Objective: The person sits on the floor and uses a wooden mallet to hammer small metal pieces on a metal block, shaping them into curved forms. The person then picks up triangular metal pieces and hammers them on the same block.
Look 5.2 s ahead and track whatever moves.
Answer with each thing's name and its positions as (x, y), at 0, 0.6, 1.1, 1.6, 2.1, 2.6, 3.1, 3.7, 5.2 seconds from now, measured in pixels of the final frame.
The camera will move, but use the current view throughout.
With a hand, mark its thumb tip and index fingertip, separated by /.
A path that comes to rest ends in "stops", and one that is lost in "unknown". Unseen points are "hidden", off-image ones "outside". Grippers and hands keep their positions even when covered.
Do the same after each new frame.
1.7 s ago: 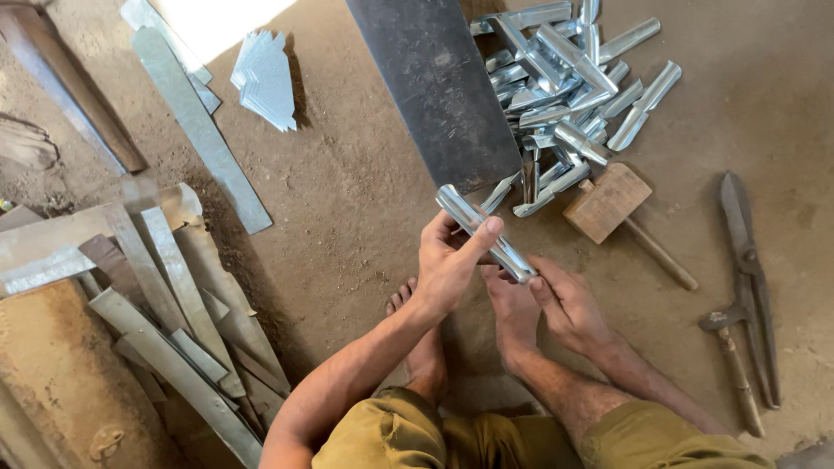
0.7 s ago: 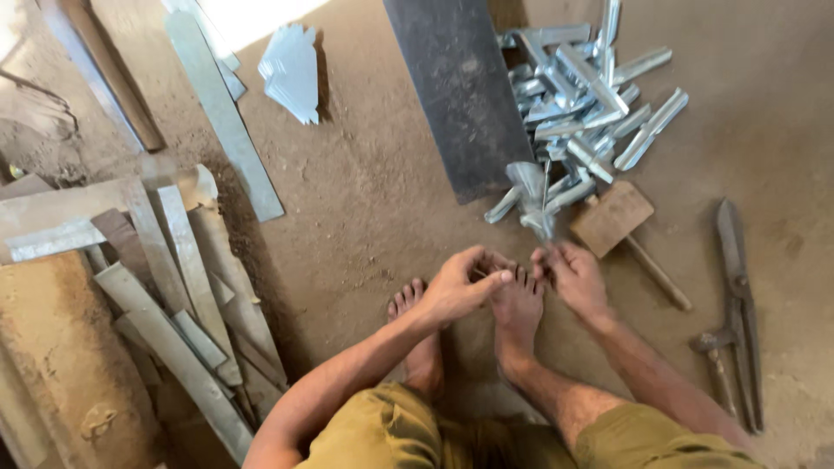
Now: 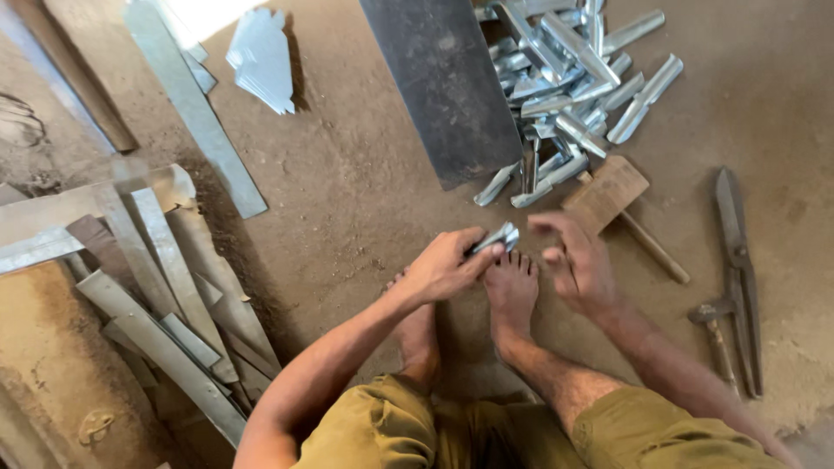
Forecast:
curved shiny metal piece: (495, 241) (527, 207) (649, 298) (495, 225) (502, 257) (523, 258) (614, 229) (575, 227) (673, 234)
curved shiny metal piece: (495, 241) (523, 198) (651, 297) (489, 212) (493, 257) (511, 257) (526, 165) (549, 224) (539, 129)
left hand: (498, 251)/(483, 256) (367, 164)/(368, 147) (509, 308)/(512, 289) (494, 245)/(493, 197) (500, 281)/(499, 242) (516, 287)/(518, 249) (543, 186)/(544, 150) (560, 254)/(568, 215) (575, 155)/(574, 115)
right hand: (540, 257)/(535, 233) (545, 240)/(534, 251) (576, 235)/(559, 247) (515, 257)/(507, 271) (509, 277)/(510, 261) (533, 275)/(542, 275) (634, 238)/(644, 240) (570, 242)/(585, 237) (697, 244)/(704, 247)

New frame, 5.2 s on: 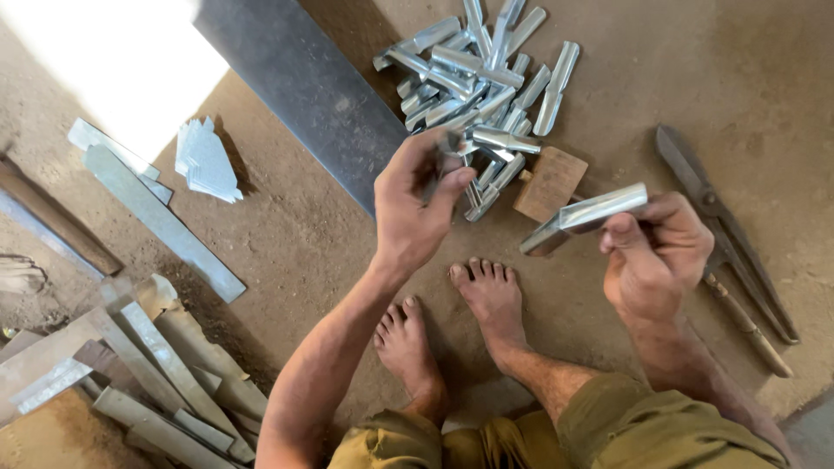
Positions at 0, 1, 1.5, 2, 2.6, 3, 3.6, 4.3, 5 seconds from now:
wooden mallet: (553, 185) (553, 185) (553, 185) (592, 204) stops
steel rail block: (306, 91) (306, 91) (306, 91) (306, 91) (306, 91) (306, 91) (306, 91) (306, 91) (271, 67)
curved shiny metal piece: (582, 218) (577, 204) (525, 173) (465, 116) hidden hidden hidden hidden hidden
curved shiny metal piece: (450, 150) (437, 108) (418, 75) (418, 75) hidden hidden hidden hidden hidden
pile of curved metal pieces: (476, 94) (476, 94) (476, 94) (476, 94) (500, 57) outside outside outside outside
left hand: (474, 170)/(461, 135) (530, 236)/(447, 120) (495, 231)/(481, 160) (433, 21)/outside (496, 10)/outside unknown
right hand: (613, 219)/(623, 220) (621, 208)/(614, 213) (555, 177)/(565, 155) (541, 226)/(551, 204) (472, 132)/(478, 82) (542, 34)/outside (484, 83)/(460, 44) outside (427, 109)/(416, 87)

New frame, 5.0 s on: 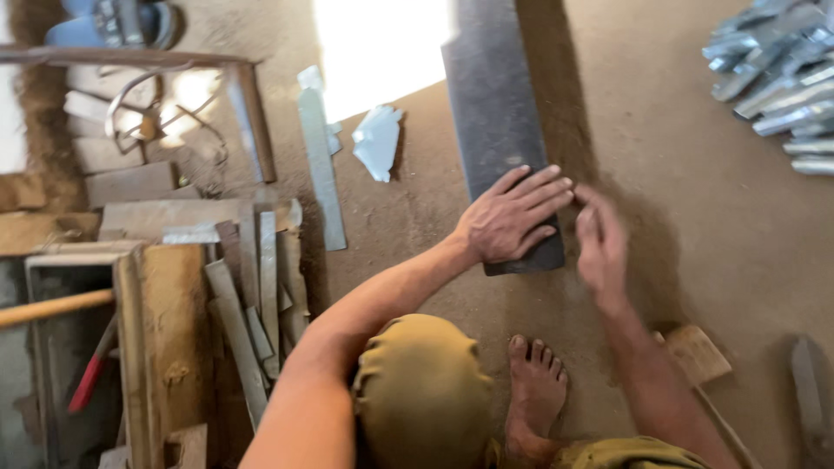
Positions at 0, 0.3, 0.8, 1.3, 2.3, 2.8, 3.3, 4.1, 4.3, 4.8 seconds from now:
wooden mallet: (693, 360) (693, 360) (693, 360) (693, 360) (682, 360) (636, 305) stops
steel rail block: (498, 124) (500, 119) (506, 131) (440, 128) (447, 161) stops
stack of triangular metal sheets: (378, 142) (378, 142) (365, 123) (363, 182) stops
triangular metal sheet: hidden hidden hidden hidden hidden hidden (352, 179) (401, 239) (407, 244) (411, 246)
left hand: (550, 232)/(566, 195) (512, 175)/(512, 135) (387, 123)/(366, 104) (472, 235)/(481, 204) (388, 134)/(359, 113) (383, 178)/(350, 155) (364, 186)/(344, 167) (384, 238)/(407, 213) (408, 275)/(430, 226) (410, 276)/(428, 229)
right hand: (587, 204)/(587, 181) (538, 239)/(536, 223) (544, 249)/(547, 236) (457, 261)/(469, 242) (652, 364)/(712, 374) (612, 314)/(648, 323) (609, 319)/(642, 319) (429, 266)/(446, 220) (395, 248)/(416, 194) (408, 255)/(421, 202)

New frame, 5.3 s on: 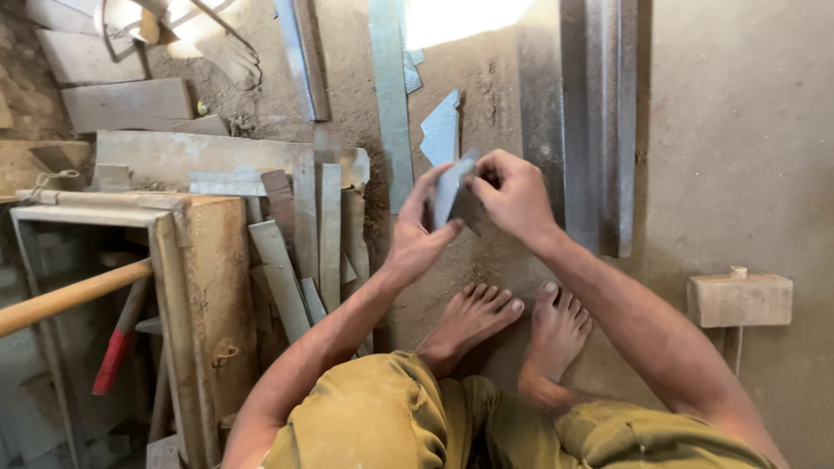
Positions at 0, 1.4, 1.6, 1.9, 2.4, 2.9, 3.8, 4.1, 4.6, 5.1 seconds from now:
wooden mallet: (739, 305) (739, 305) (739, 305) (739, 305) (771, 291) (755, 170) outside outside outside (742, 169)
triangular metal sheet: (451, 190) (536, 161) (536, 160) (500, 145) (529, 152) (550, 159) stops
left hand: (458, 223)/(444, 165) (528, 182)/(523, 137) (530, 185)/(524, 138) (505, 162)/(506, 120) (526, 162)/(522, 119) (545, 168)/(543, 127) (544, 169)/(539, 132) (545, 170)/(539, 134) (546, 171)/(541, 136) (544, 173)/(537, 140)
right hand: (470, 178)/(476, 172) (536, 218)/(550, 180) (538, 217)/(549, 178) (629, 262)/(670, 234) (713, 379)/(705, 376) (703, 318)/(676, 303) outside/(783, 322) (804, 312)/(769, 299) (749, 322)/(730, 315) (744, 299)/(710, 313)

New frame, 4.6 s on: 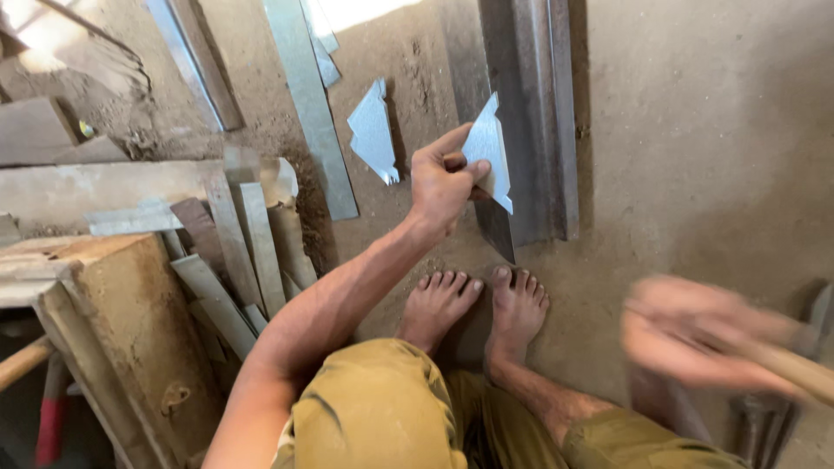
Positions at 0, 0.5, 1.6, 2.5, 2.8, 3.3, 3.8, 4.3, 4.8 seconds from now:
wooden mallet: (788, 367) (681, 137) (763, 279) (750, 165) (703, 113) (755, 229) (638, 138) (661, 178) (760, 209)
left hand: (485, 162)/(477, 123) (484, 164)/(474, 126) (487, 158)/(481, 147) (488, 162)/(473, 154) (489, 158)/(465, 147) (492, 160)/(462, 132) stops
right hand: (686, 302)/(669, 295) (683, 273)/(653, 286) (744, 267)/(690, 261) (606, 241)/(586, 264) (644, 228)/(612, 248) (706, 236)/(651, 243) (662, 238)/(620, 250) (646, 264)/(606, 264) (661, 218)/(616, 230)

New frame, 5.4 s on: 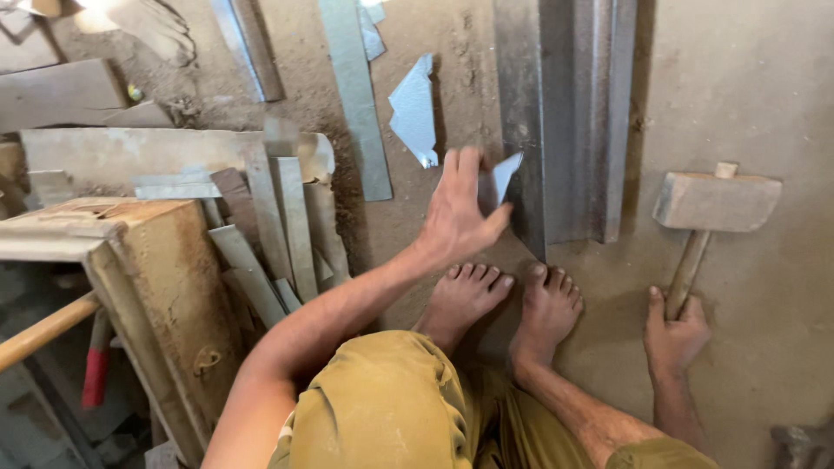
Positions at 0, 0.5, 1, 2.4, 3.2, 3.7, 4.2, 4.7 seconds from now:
triangular metal sheet: (500, 180) (443, 216) stops
triangular metal sheet: hidden hidden (400, 91) (411, 92) (517, 156) (521, 223) (519, 203) (505, 141)
left hand: (502, 206)/(484, 163) (435, 122)/(389, 80) (406, 102)/(393, 80) (415, 120)/(390, 85) (505, 187)/(501, 130) (502, 229)/(526, 179) (504, 207)/(514, 159) (498, 154)/(493, 109)
right hand: (653, 289)/(665, 304) (656, 282)/(666, 296) (666, 280)/(688, 284) (631, 249)/(653, 241) (513, 216)/(522, 161) (525, 244)/(559, 165) (533, 230)/(566, 164) (669, 264)/(721, 253)

